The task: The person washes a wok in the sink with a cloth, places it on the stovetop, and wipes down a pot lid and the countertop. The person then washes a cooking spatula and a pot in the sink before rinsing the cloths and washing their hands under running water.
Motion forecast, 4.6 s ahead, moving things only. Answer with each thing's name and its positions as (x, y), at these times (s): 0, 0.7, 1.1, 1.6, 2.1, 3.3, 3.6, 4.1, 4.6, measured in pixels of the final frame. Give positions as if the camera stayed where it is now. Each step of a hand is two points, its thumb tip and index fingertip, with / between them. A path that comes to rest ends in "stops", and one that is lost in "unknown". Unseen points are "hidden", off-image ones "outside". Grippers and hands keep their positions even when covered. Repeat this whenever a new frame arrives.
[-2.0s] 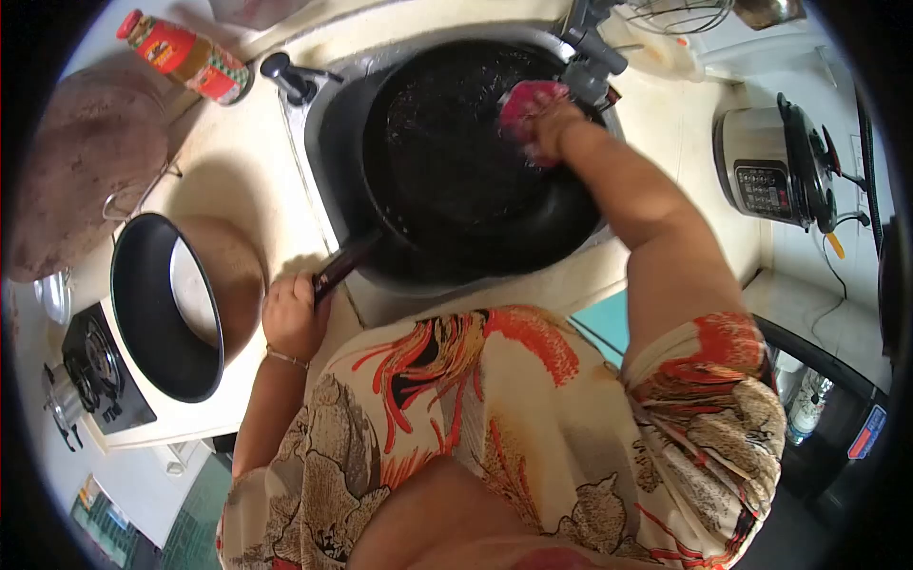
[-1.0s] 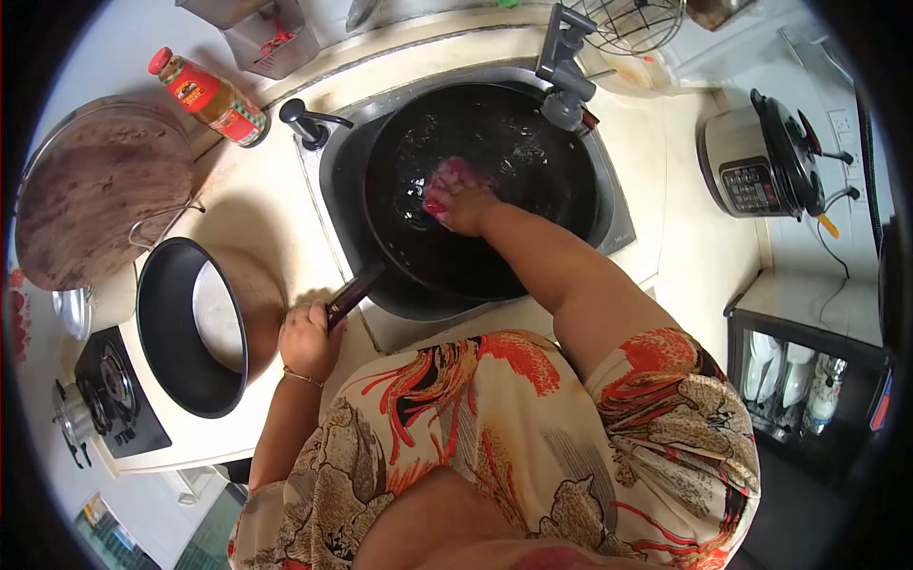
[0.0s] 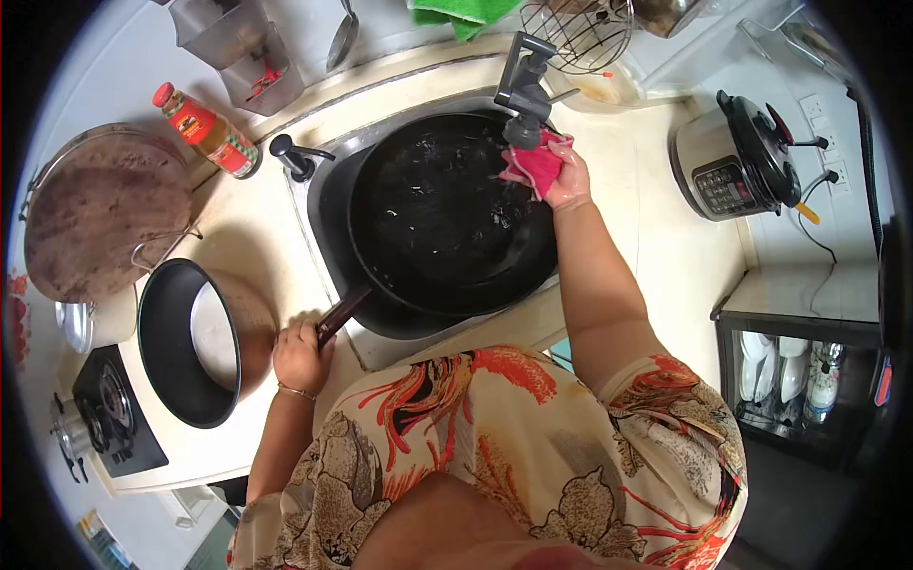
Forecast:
black wok with long handle: (454, 214) (452, 214) (457, 213) (458, 216) (512, 235) (568, 277) (554, 307) (518, 327) (493, 351)
pink cleaning cloth: (534, 167) (538, 178) (553, 173) (552, 165) (608, 152) (706, 156) (712, 216) (655, 200) (674, 293)
left hand: (330, 340)/(311, 320) (330, 341)/(312, 323) (329, 341)/(311, 320) (345, 322)/(338, 300) (358, 332)/(359, 317) (375, 390)/(384, 367) (358, 399)/(369, 376) (346, 439)/(360, 418) (313, 475)/(317, 456)
right hand: (549, 142)/(530, 130) (570, 138)/(548, 154) (548, 138)/(562, 136) (544, 143)/(544, 132) (599, 133)/(602, 138) (705, 131)/(697, 132) (724, 184)/(714, 175) (655, 179)/(641, 180) (679, 264)/(668, 251)

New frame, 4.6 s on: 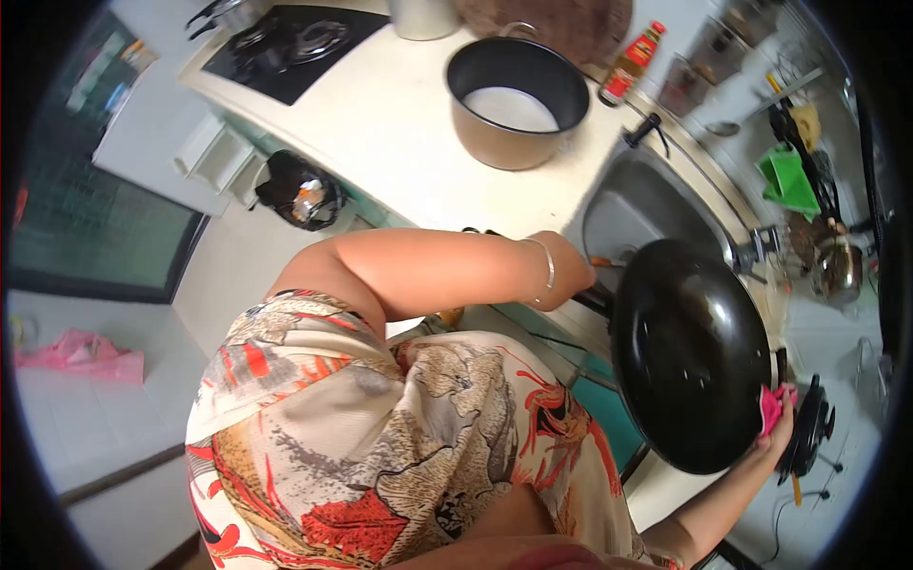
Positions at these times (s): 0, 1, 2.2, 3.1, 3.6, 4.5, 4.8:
black wok with long handle: (690, 356) (632, 189) (437, 42) (406, 33) (380, 13) stops
pink cleaning cloth: (772, 409) (793, 257) (563, 44) (571, 93) (555, 210) (742, 360) (736, 345)
left hand: (550, 289)/(567, 283) (389, 130)/(402, 125) (276, 49)/(282, 41) (261, 77)/(263, 70) (299, 64)/(290, 51) (451, 230)/(443, 229) (493, 258)/(484, 256)
right hand: (788, 391)/(783, 385) (806, 236)/(791, 229) (566, 19)/(564, 21) (590, 66)/(575, 68) (580, 189)/(561, 185) (776, 353)/(761, 353) (770, 337)/(762, 326)

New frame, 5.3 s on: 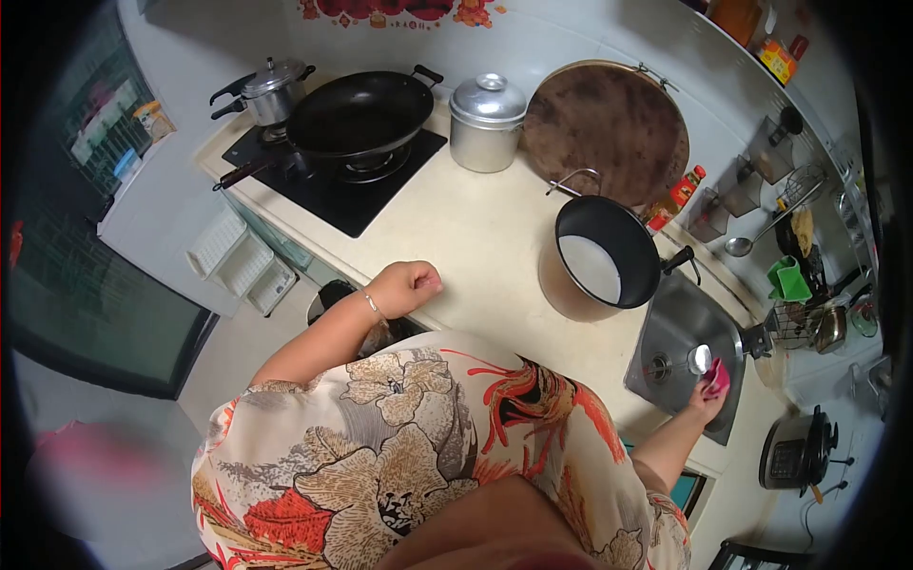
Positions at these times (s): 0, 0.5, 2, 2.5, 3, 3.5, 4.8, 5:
pink cleaning cloth: (716, 378) (733, 369) (447, 113) (457, 77) (484, 116) (457, 70) (460, 76) (470, 72)
left hand: (439, 289)/(433, 289) (434, 279)/(429, 281) (448, 109)/(446, 98) (458, 91)/(462, 77) (476, 127)/(483, 118) (456, 75)/(453, 72) (461, 76)/(462, 71) (468, 73)/(473, 73)
right hand: (730, 382)/(723, 371) (741, 367)/(737, 355) (500, 121)/(512, 104) (490, 88)/(494, 90) (483, 85)/(485, 89) stops

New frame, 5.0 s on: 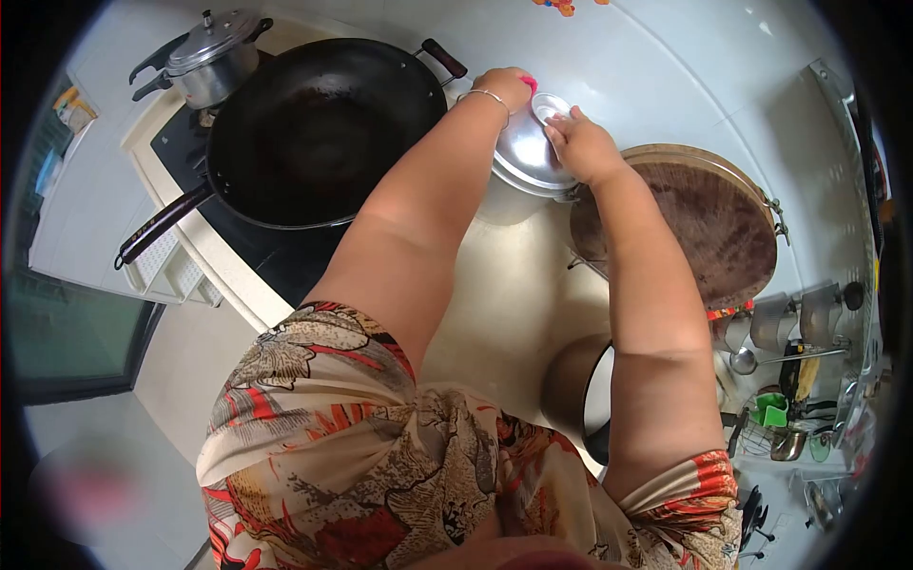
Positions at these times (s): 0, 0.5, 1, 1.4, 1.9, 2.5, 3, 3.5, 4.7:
pink cleaning cloth: (526, 84) (507, 151) (537, 161) (490, 204) (465, 181) (462, 126) (454, 154) (544, 220) (488, 200)
left hand: (524, 86)/(530, 86) (536, 191)/(548, 153) (544, 213)/(559, 201) (492, 217)/(506, 207) (472, 191)/(452, 175) (460, 122)/(468, 115) (458, 152)/(451, 148) (530, 217)/(534, 207) (493, 209)/(482, 199)

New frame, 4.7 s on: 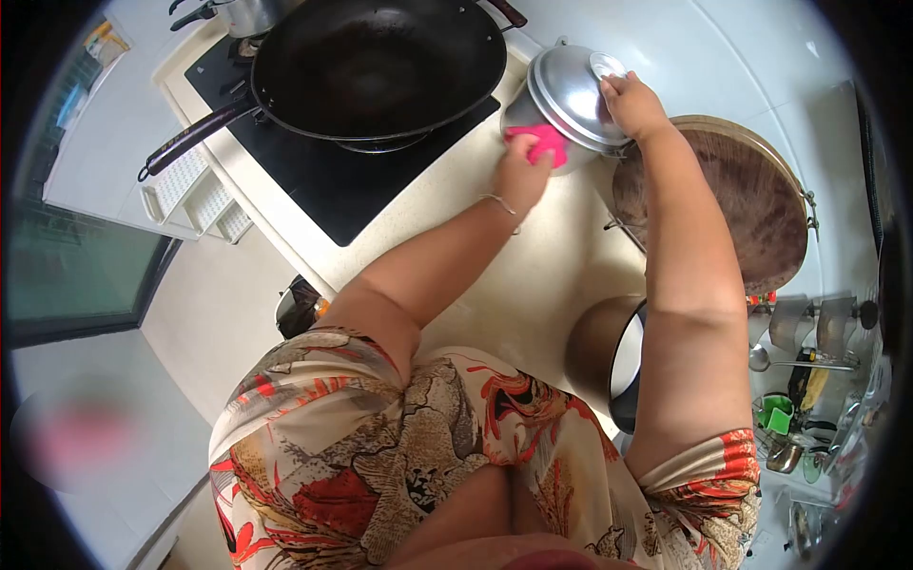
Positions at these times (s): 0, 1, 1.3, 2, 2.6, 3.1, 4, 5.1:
pink cleaning cloth: (541, 142) (456, 287) (481, 338) (289, 217) (294, 155) (300, 127) (352, 258) (440, 367)
left hand: (546, 151)/(535, 141) (453, 244)/(476, 253) (464, 299)/(479, 305) (290, 218)/(283, 203) (284, 165)/(290, 157) (290, 137)/(302, 125) (345, 267)/(360, 245) (415, 377)/(432, 360)
right hand: (604, 80)/(603, 89) (562, 270)/(559, 229) (526, 343)/(513, 330) (511, 438)/(520, 427) (507, 397)/(507, 407) (504, 396)/(507, 407) (501, 398)/(505, 409) (475, 437)/(482, 437)

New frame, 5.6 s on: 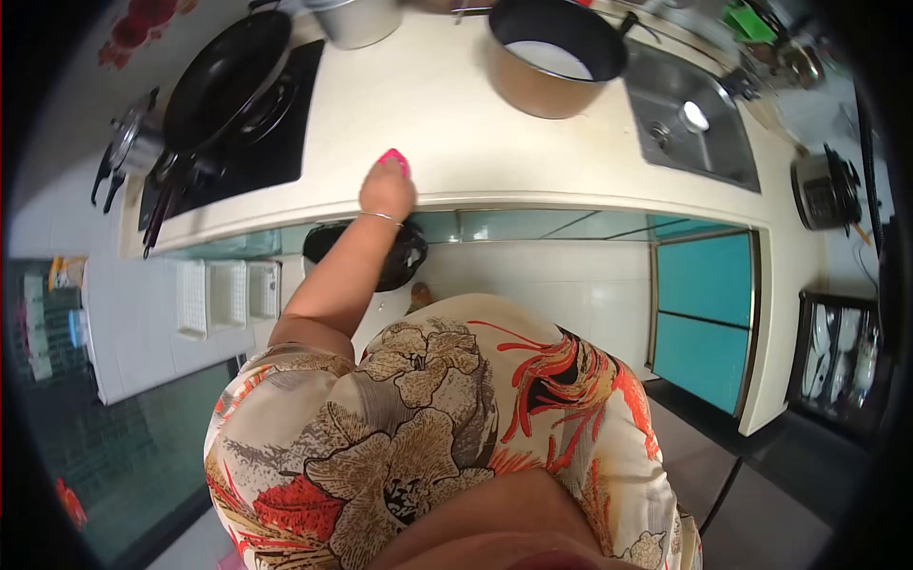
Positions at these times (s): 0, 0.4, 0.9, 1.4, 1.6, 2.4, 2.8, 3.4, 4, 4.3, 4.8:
pink cleaning cloth: (392, 160) (551, 146) (562, 154) (660, 131) (630, 155) (676, 126) (676, 174) (669, 185) (731, 194) (722, 164) (704, 85)
left hand: (403, 174)/(394, 168) (561, 169)/(554, 159) (572, 173)/(555, 150) (669, 123)/(660, 117) (629, 167)/(634, 145) (673, 138)/(677, 122) (675, 195)/(675, 173) (663, 200)/(667, 183) (725, 203)/(730, 192) (726, 160)/(722, 157) (707, 72)/(708, 76)
right hand: (626, 407)/(629, 415) (613, 409)/(608, 415) (600, 455)/(589, 461) (614, 444)/(605, 452) (603, 447)/(593, 454) (610, 447)/(601, 452) (573, 494)/(559, 494) (590, 472)/(585, 476) (663, 430)/(656, 434) (697, 397)/(690, 401) (701, 395)/(694, 400)

